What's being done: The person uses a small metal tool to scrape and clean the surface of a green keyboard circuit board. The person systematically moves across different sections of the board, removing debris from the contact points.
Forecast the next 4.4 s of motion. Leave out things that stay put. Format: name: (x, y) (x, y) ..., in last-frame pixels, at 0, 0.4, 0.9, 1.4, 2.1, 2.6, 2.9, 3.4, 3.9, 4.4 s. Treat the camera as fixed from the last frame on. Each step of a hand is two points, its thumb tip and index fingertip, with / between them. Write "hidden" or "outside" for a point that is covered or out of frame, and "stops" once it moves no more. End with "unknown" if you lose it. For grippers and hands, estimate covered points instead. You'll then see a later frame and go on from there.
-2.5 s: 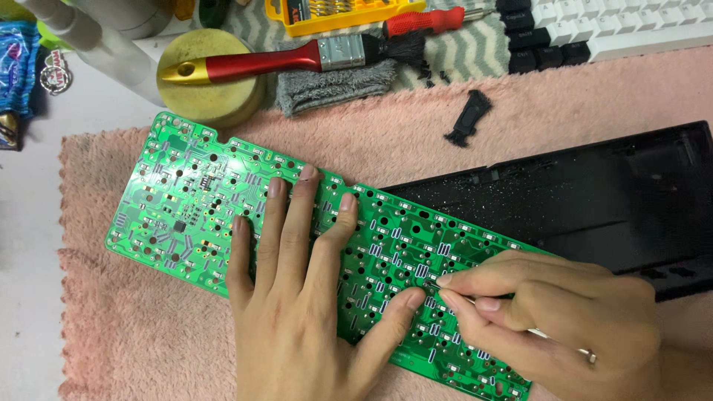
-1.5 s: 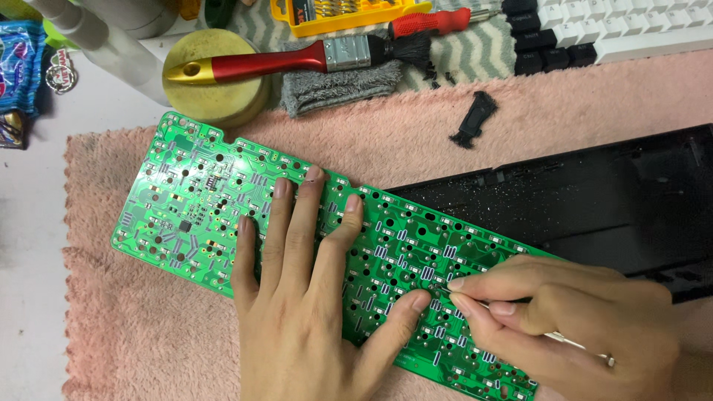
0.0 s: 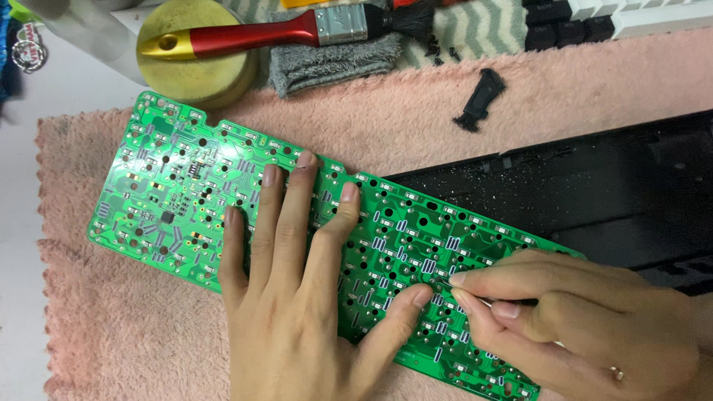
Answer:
green keyboard circuit board: (326, 246) (326, 246) (325, 247) (314, 246) (289, 249) (293, 243) (293, 243) (296, 245) stops
small silver precision screwdriver: (528, 326) (527, 324) (533, 326) (566, 240) (555, 277) (524, 301) (515, 305) (520, 308) (517, 312) (518, 314)
left hand: (429, 290)/(357, 195) (431, 289)/(356, 195) (428, 290)/(355, 195) (425, 285)/(348, 188) (384, 292)/(334, 191) (384, 284)/(336, 186) (386, 286)/(337, 185) (389, 284)/(342, 189) (391, 285)/(344, 191) (391, 284)/(345, 185)
right hand: (468, 309)/(529, 340) (465, 312)/(501, 334) (465, 314)/(518, 334) (514, 255)/(505, 241) (476, 281)/(529, 275) (467, 276)/(524, 309) (457, 278)/(519, 310) (456, 278)/(529, 305) (453, 282)/(530, 312) (451, 280)/(516, 316)

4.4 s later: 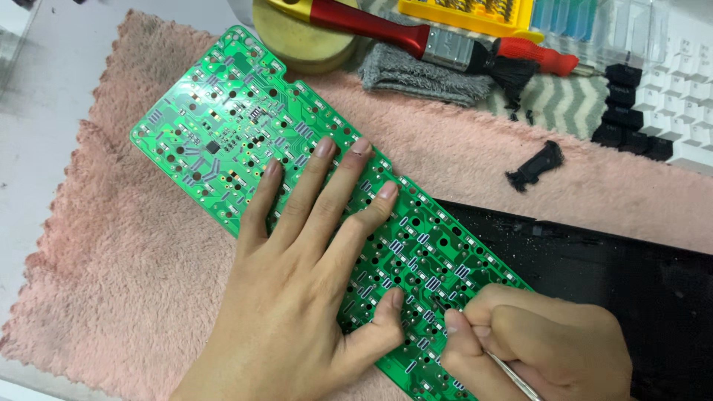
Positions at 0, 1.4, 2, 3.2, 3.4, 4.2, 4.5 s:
small silver precision screwdriver: (505, 369) (508, 372) (558, 371) (515, 367) (513, 365) (502, 371) (501, 370)
left hand: (402, 297)/(399, 193) (404, 296)/(399, 190) (408, 300)/(400, 191) (425, 299)/(402, 191) (426, 297)/(405, 189) (446, 313)/(402, 189) (446, 311)/(402, 189)
right hand: (452, 314)/(502, 370) (456, 322)/(505, 369) (467, 312)/(528, 378) (454, 319)/(527, 359) (453, 315)/(529, 362) (466, 309)/(518, 364) (463, 316)/(509, 361)

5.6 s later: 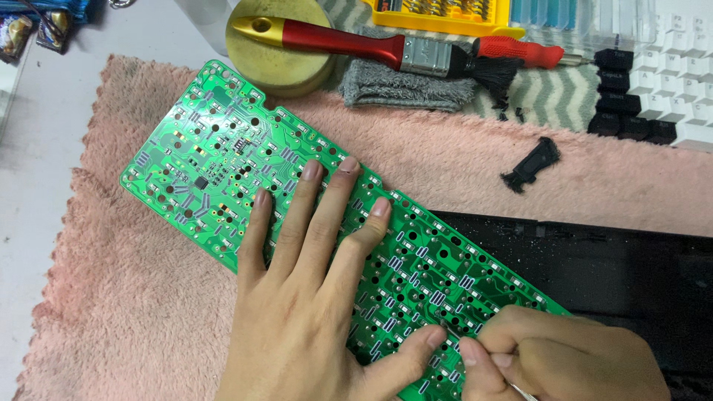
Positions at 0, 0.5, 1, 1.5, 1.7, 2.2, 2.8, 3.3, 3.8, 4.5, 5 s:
right hand: (479, 329)/(527, 386) (471, 337)/(522, 384) (470, 338)/(523, 386) (470, 338)/(526, 387) (469, 342)/(527, 386) (473, 341)/(534, 390) (473, 340)/(534, 393) (472, 337)/(532, 394) (471, 341)/(532, 390) (480, 333)/(533, 379) (484, 335)/(535, 376)

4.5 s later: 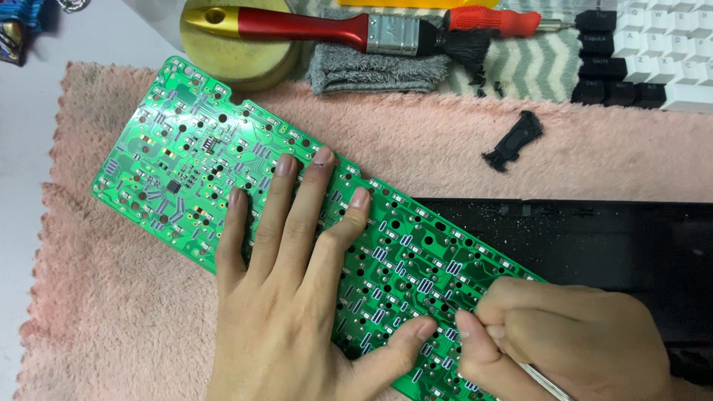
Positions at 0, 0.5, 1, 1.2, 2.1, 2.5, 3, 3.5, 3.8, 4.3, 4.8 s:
green keyboard circuit board: (317, 237) (317, 236) (318, 236) (318, 236) (323, 286) (323, 294) (306, 327) (305, 317) (300, 315) (303, 328) (327, 293)
small silver precision screwdriver: (524, 365) (525, 367) (521, 361) (522, 359) (654, 162) (644, 160) outside outside outside (629, 246) outside
small black cloth scrap: (513, 140) (513, 140) (513, 140) (513, 140) (515, 142) (515, 139) (446, 348) (472, 269) (486, 226) (506, 162) (544, 143)
left hand: (437, 320)/(368, 198) (438, 321)/(369, 199) (436, 321)/(370, 201) (438, 322)/(369, 195) outside/(420, 271) outside/(408, 314) outside/(404, 363) outside/(412, 350) outside/(422, 350) outside/(437, 366) (376, 383)/(442, 321)
right hand: (471, 317)/(525, 359) (475, 318)/(528, 356) (465, 314)/(517, 354) (463, 311)/(522, 353) (563, 163)/(561, 152) (542, 158)/(649, 181) outside outside outside (547, 200)/(604, 256) (613, 173)/(706, 240)

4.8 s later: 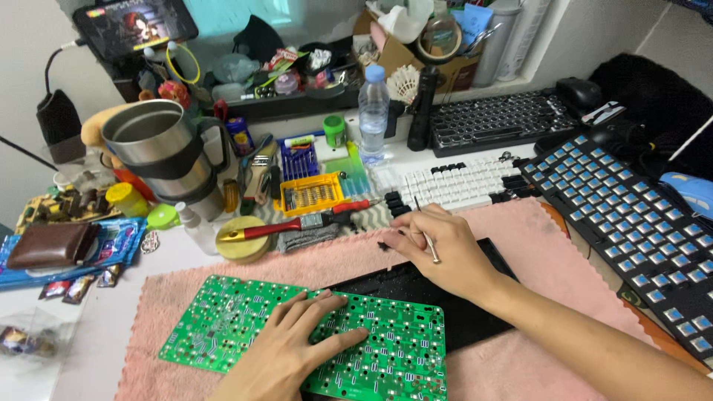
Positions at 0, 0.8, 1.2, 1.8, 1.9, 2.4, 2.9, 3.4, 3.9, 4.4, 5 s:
green keyboard circuit board: (305, 340) (299, 315) (301, 304) (300, 299) (299, 300) (301, 301) (303, 298) (302, 298) (294, 301) stops
small silver precision screwdriver: (427, 236) (420, 302) (411, 305) (404, 313) (404, 316) (407, 318) (409, 319) (408, 319) (405, 319) (414, 319) (417, 323)
left hand: (347, 395)/(365, 332) (349, 381)/(358, 315) (363, 350)/(350, 309) (355, 335)/(348, 270) (355, 341)/(346, 271) (359, 345)/(347, 270) (360, 345)/(348, 272) (359, 343)/(347, 271) (354, 342)/(344, 271) stops
right hand: (387, 240)/(424, 251) (392, 314)/(392, 306) (385, 316)/(391, 311) (380, 300)/(384, 318) (377, 312)/(386, 317) (379, 319)/(390, 318) (383, 317)/(392, 316) (383, 316)/(393, 315) (383, 316)/(391, 314) (390, 318)/(395, 320) (391, 321)/(399, 325)

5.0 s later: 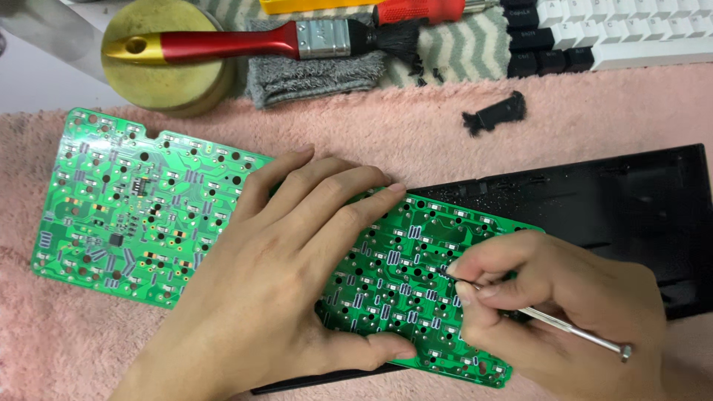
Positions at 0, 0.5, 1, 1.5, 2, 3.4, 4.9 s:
green keyboard circuit board: (287, 246) (288, 245) (284, 249) (262, 255) (253, 258) (265, 275) (267, 273)
small silver precision screwdriver: (533, 313) (537, 314) (534, 316) (580, 276) (498, 289) (495, 310) (502, 300)
left hand: (421, 359)/(405, 195) (424, 358)/(405, 195) (422, 361)/(404, 199) (393, 352)/(379, 197) (404, 334)/(381, 205) (402, 360)/(388, 223) (401, 350)/(387, 224)
right hand: (469, 280)/(495, 306) (472, 280)/(499, 305) (478, 284)/(504, 309) (507, 269)/(520, 260) (440, 286)/(484, 291) (449, 287)/(472, 309) (449, 279)/(480, 302)

